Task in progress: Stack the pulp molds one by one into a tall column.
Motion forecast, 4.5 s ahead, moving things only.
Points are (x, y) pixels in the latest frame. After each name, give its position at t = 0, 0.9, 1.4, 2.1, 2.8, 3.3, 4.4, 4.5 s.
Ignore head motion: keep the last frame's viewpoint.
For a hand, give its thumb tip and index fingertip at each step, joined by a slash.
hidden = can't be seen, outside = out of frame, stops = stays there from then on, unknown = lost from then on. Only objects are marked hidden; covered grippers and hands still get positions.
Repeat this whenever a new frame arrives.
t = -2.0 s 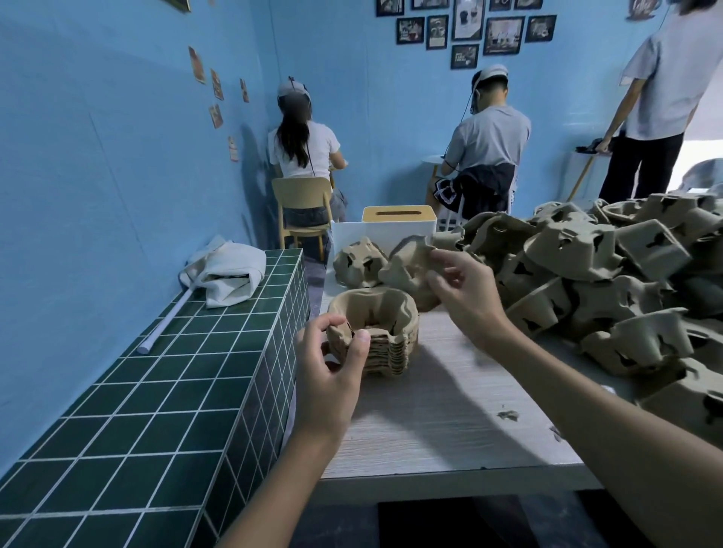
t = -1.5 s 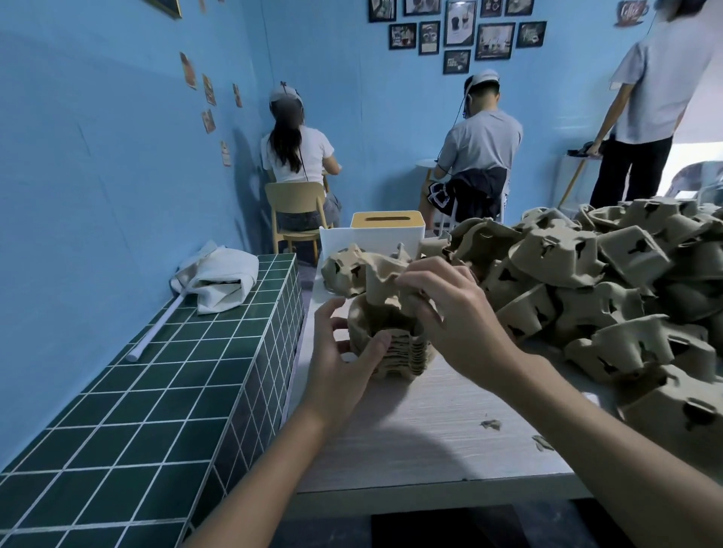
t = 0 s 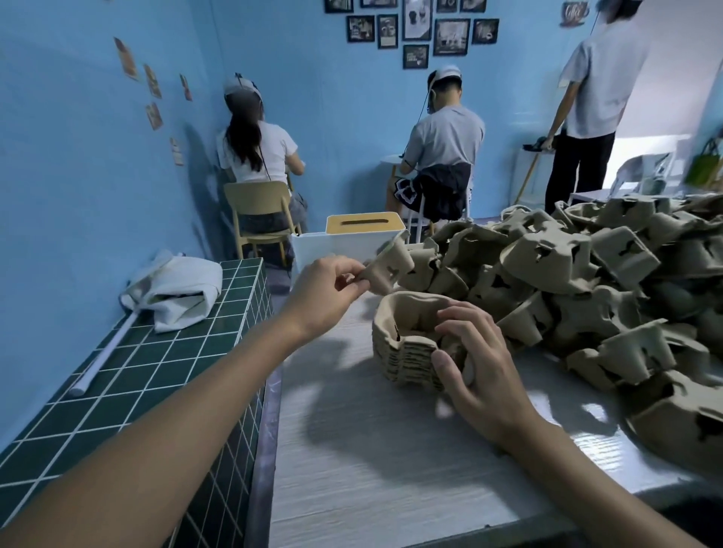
brown pulp mold: (389, 266) (337, 337) (358, 293) (417, 301) hidden hidden hidden hidden
brown pulp mold: (331, 288) (331, 288) (331, 288) (331, 288) (331, 288) (339, 281) (396, 235) (425, 258)
left hand: (365, 284)/(371, 282) (325, 357)/(333, 344) (312, 296)/(325, 282) (363, 288)/(384, 277) (408, 329)/(402, 297) (337, 283)/(330, 270) (391, 250)/(374, 224) (411, 272)/(397, 242)
right hand: (435, 344)/(434, 330) (434, 348)/(434, 331) (416, 363)/(442, 294) (416, 365)/(461, 280) (418, 364)/(446, 288) (415, 365)/(431, 307) (430, 347)/(447, 291) (446, 331)/(457, 296)

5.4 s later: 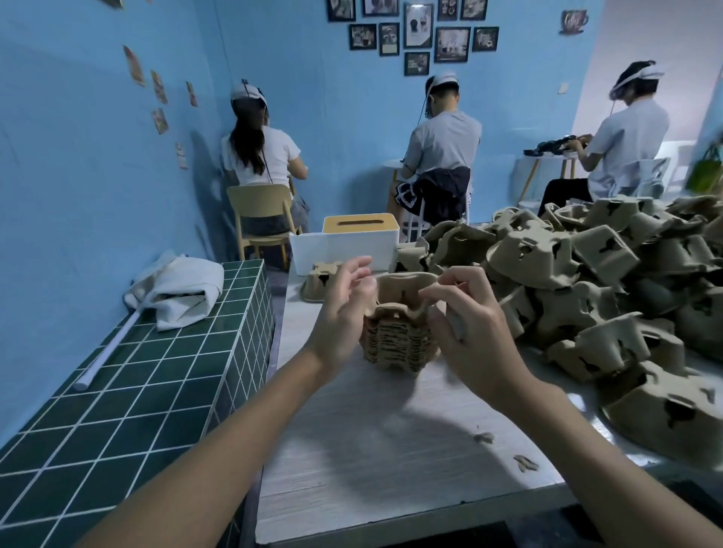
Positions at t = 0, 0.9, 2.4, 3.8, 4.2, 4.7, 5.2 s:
stack of nested pulp molds: (399, 322) (401, 316) (402, 325) (397, 329) (383, 337) stops
brown pulp mold: (321, 282) (337, 280) (385, 235) hidden hidden hidden hidden
brown pulp mold: (515, 313) (515, 313) hidden (492, 335) (473, 341) (454, 353) (485, 355)
left hand: (372, 279)/(376, 258) (338, 277)/(334, 256) (393, 272)/(360, 208) (413, 358)/(364, 319) (397, 364)/(356, 321) stops
right hand: (432, 304)/(424, 293) (403, 347)/(417, 299) (422, 252)/(416, 243) (513, 325)/(493, 310) (520, 346)/(503, 347) (442, 358)/(447, 356) (460, 362)/(462, 365)

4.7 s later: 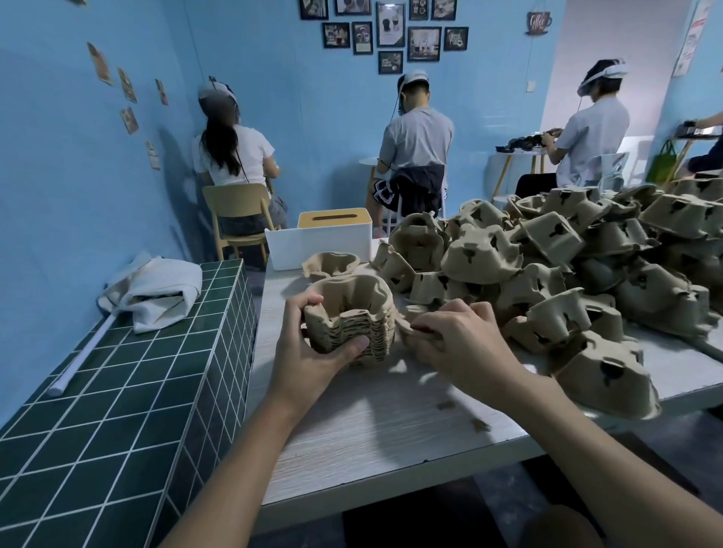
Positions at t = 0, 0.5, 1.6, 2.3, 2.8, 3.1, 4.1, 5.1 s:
stack of nested pulp molds: (351, 319) (350, 320) (362, 339) (366, 326) (365, 324) (365, 327) (360, 321) (352, 316)
brown pulp mold: (418, 330) (444, 330) (357, 291) hidden hidden hidden hidden hidden
brown pulp mold: (480, 255) (480, 255) (480, 255) (471, 265) (451, 240) (395, 259) hidden hidden
brown pulp mold: (436, 289) (436, 289) (436, 289) (436, 289) (436, 289) (436, 289) (426, 304) (424, 311)
left hand: (364, 341)/(327, 304) (363, 343)/(327, 305) (383, 359)/(314, 276) (384, 351)/(345, 293) (385, 352)/(345, 292) (385, 354)/(345, 290) (374, 348)/(339, 300) (367, 342)/(329, 296)
right hand: (408, 336)/(413, 334) (423, 338)/(426, 342) (405, 303)/(384, 298) (465, 298)/(478, 268) (459, 269)/(459, 263) (432, 267)/(421, 253) (428, 300)/(421, 280) (427, 328)/(415, 268)

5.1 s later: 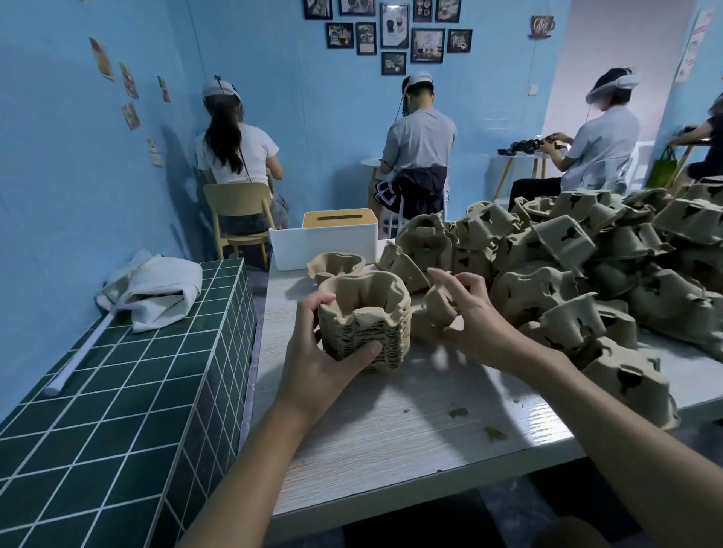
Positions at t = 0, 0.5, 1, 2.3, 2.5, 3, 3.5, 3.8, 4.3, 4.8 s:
stack of nested pulp molds: (365, 320) (364, 320) (368, 329) (395, 306) (395, 306) (399, 312) (392, 305) (349, 303) stops
brown pulp mold: (336, 267) (336, 267) (336, 267) (334, 276) (345, 236) (402, 254) hidden hidden hidden hidden
brown pulp mold: (435, 314) (434, 256) (367, 286) hidden hidden hidden hidden hidden hidden hidden
brown pulp mold: (401, 266) (401, 266) (401, 266) (401, 266) (401, 266) (401, 266) (401, 266) (401, 266) (395, 261) (398, 242)
left hand: (379, 346)/(339, 298) (380, 346)/(340, 295) (385, 352)/(323, 273) (313, 269)/(315, 272) (326, 236)/(323, 233) (398, 274)/(382, 256) (406, 307)/(374, 251) (375, 312)/(330, 279) (369, 313)/(329, 272) (373, 311)/(329, 271)
right hand: (437, 332)/(426, 270) (432, 266)/(457, 238) (382, 299)/(389, 261) (401, 320)/(422, 271) (398, 320)/(421, 269) (398, 322)/(434, 264) (396, 323)/(420, 268) (373, 332)/(374, 269) (405, 270)/(407, 262) (426, 246)/(419, 243)

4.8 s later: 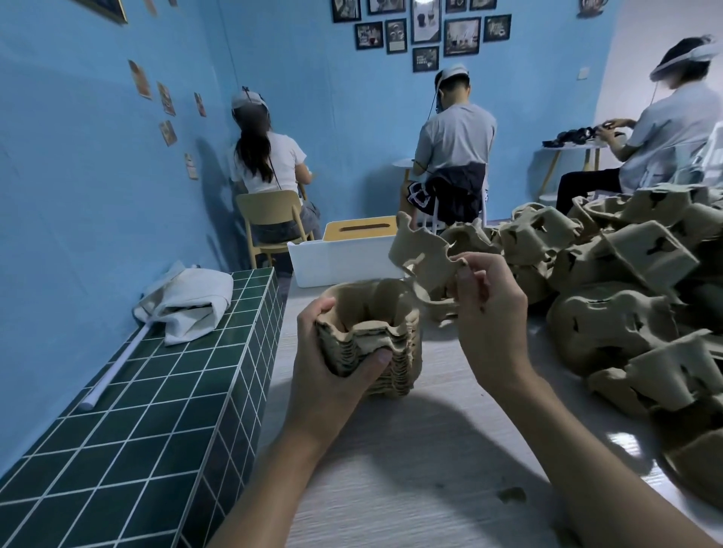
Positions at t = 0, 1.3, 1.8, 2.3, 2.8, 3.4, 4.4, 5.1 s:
stack of nested pulp molds: (369, 337) (369, 336) (367, 335) (363, 332) (363, 333) (366, 333) (360, 325) (355, 343)
brown pulp mold: (427, 262) (452, 289) (450, 294) (440, 308) (437, 272) (364, 300) hidden hidden
brown pulp mold: (470, 243) (470, 243) (470, 243) (470, 243) (470, 243) (470, 243) (465, 252) (445, 354)
left hand: (397, 352)/(343, 300) (389, 356)/(340, 302) (387, 355)/(338, 301) (385, 352)/(335, 301) (384, 353)/(334, 302) (387, 352)/(324, 286) (380, 346)/(329, 291) (375, 356)/(321, 307)
right hand: (464, 267)/(454, 263) (441, 308)/(439, 300) (417, 317)/(427, 299) (411, 335)/(410, 324) (444, 290)/(439, 289) (423, 308)/(391, 294) (422, 254)/(430, 246) (477, 366)/(463, 342)

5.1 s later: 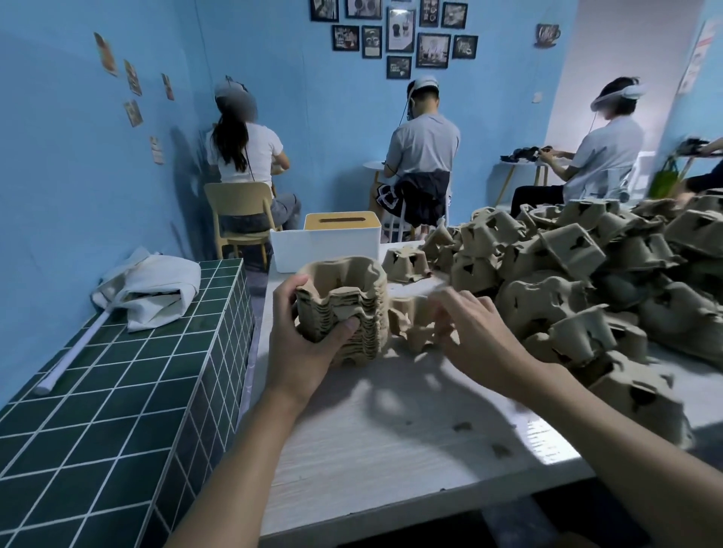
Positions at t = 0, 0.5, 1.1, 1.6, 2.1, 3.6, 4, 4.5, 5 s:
stack of nested pulp molds: (342, 310) (357, 327) (401, 341) (438, 338) (461, 331) stops
brown pulp mold: (416, 320) (433, 327) (443, 252) hidden hidden hidden hidden hidden hidden
brown pulp mold: (574, 336) (574, 336) (574, 336) (569, 342) (564, 348) (454, 285) hidden hidden hidden
brown pulp mold: (635, 395) (635, 395) (635, 395) (635, 395) (635, 395) (635, 395) (638, 413) (553, 338) (555, 376)
left hand: (360, 319)/(314, 279) (372, 339)/(325, 290) (416, 357)/(370, 296) (454, 358)/(409, 291) (471, 349)/(431, 288) (470, 349)/(402, 269) (468, 353)/(429, 284) (454, 355)/(422, 288) (468, 353)/(423, 281)
right hand: (440, 335)/(429, 314) (435, 343)/(436, 347) (492, 272)/(480, 270) (514, 314)/(493, 298) (565, 336)/(551, 320) (514, 287)/(493, 270) (608, 389)/(586, 348) (565, 368)/(564, 302) (576, 358)/(583, 310)

